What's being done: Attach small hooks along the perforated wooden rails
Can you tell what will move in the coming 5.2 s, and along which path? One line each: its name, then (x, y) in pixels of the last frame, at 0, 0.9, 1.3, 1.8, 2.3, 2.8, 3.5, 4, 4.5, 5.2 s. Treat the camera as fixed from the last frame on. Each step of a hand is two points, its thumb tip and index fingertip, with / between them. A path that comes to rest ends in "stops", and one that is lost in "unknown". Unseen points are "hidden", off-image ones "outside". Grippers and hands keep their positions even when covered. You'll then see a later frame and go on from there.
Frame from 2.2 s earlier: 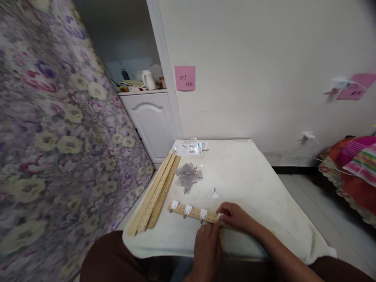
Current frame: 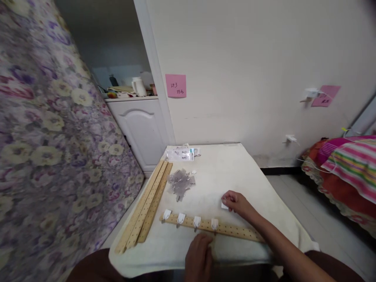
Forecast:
white adhesive hook: (225, 204) (234, 220) (238, 239) (238, 233) (234, 227) stops
left hand: (209, 250)/(214, 243) (228, 236)/(227, 227) (235, 240)/(232, 245) (240, 251)/(236, 248) (236, 257)/(240, 259) (232, 258)/(235, 241) (231, 257)/(232, 233) (232, 252)/(233, 230) stops
right hand: (223, 202)/(223, 202) (234, 221)/(232, 217) (238, 239)/(235, 235) (240, 230)/(234, 229) (236, 225)/(230, 224) stops

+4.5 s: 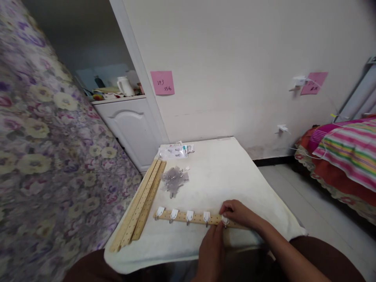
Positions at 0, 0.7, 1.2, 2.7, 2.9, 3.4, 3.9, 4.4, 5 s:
white adhesive hook: (187, 168) (187, 168) (187, 168) (187, 168) (187, 168) (187, 168) (200, 168) (215, 169) (229, 184)
left hand: (220, 242)/(222, 221) (220, 242)/(222, 221) (221, 239)/(226, 221) (218, 241)/(223, 221) (218, 241)/(225, 224) (188, 180)/(192, 177) (195, 168)/(192, 166) (217, 168)/(214, 167) (230, 181)/(227, 186)
right hand: (227, 216)/(221, 216) (227, 216)/(221, 217) (227, 216)/(221, 216) (231, 211)/(226, 212) (230, 211)/(227, 212) (233, 202)/(230, 202) (245, 184)/(243, 184) (238, 186)/(234, 179) (237, 186)/(235, 187)

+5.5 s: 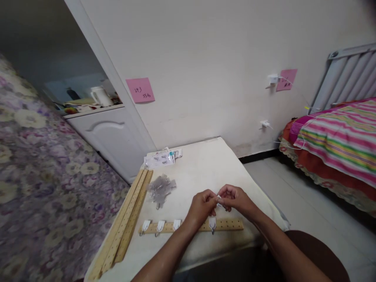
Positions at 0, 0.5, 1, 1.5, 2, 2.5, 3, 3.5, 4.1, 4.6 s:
white adhesive hook: (219, 199) (232, 212) (231, 220) stops
left hand: (221, 199)/(218, 204) (231, 241)/(234, 246) (235, 258)/(242, 257) (230, 254)/(234, 243) (231, 252)/(230, 228) (231, 250)/(231, 225) (230, 251)/(232, 226) stops
right hand: (219, 202)/(220, 198) (232, 210)/(231, 209) (234, 218)/(233, 217) (235, 217)/(234, 217) (235, 217)/(234, 218) (235, 219)/(233, 218) (235, 218)/(234, 219) (235, 219)/(235, 219) (235, 220)/(234, 219) (242, 218)/(237, 217)

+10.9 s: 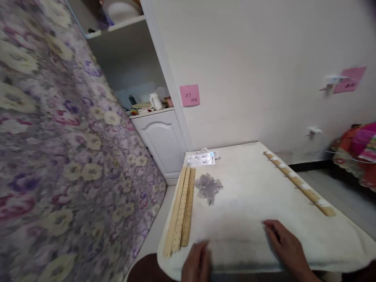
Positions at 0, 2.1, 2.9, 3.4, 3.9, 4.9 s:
perforated wooden rail: (189, 205) (195, 205) (236, 225) (237, 221) stops
right hand: (267, 229)/(265, 224) (205, 235)/(201, 225) (280, 240)/(268, 225) (280, 231)/(268, 220) (286, 228)/(274, 215) (290, 223)/(283, 214)

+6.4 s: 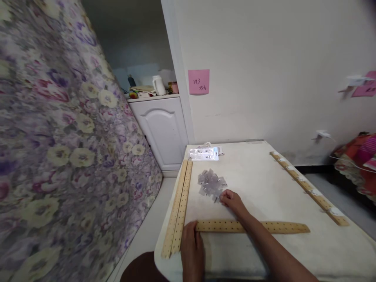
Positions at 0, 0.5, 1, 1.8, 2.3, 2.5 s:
clear adhesive hook: (217, 197) (216, 213) (211, 239) (201, 226) stops
left hand: (197, 233)/(197, 222) (202, 236)/(203, 228) (208, 238)/(209, 246) (201, 238)/(197, 231) (201, 234)/(199, 231) (200, 233)/(200, 230)
right hand: (221, 198)/(222, 199) (218, 214)/(221, 216) (214, 233)/(214, 230) (206, 216)/(205, 217) stops

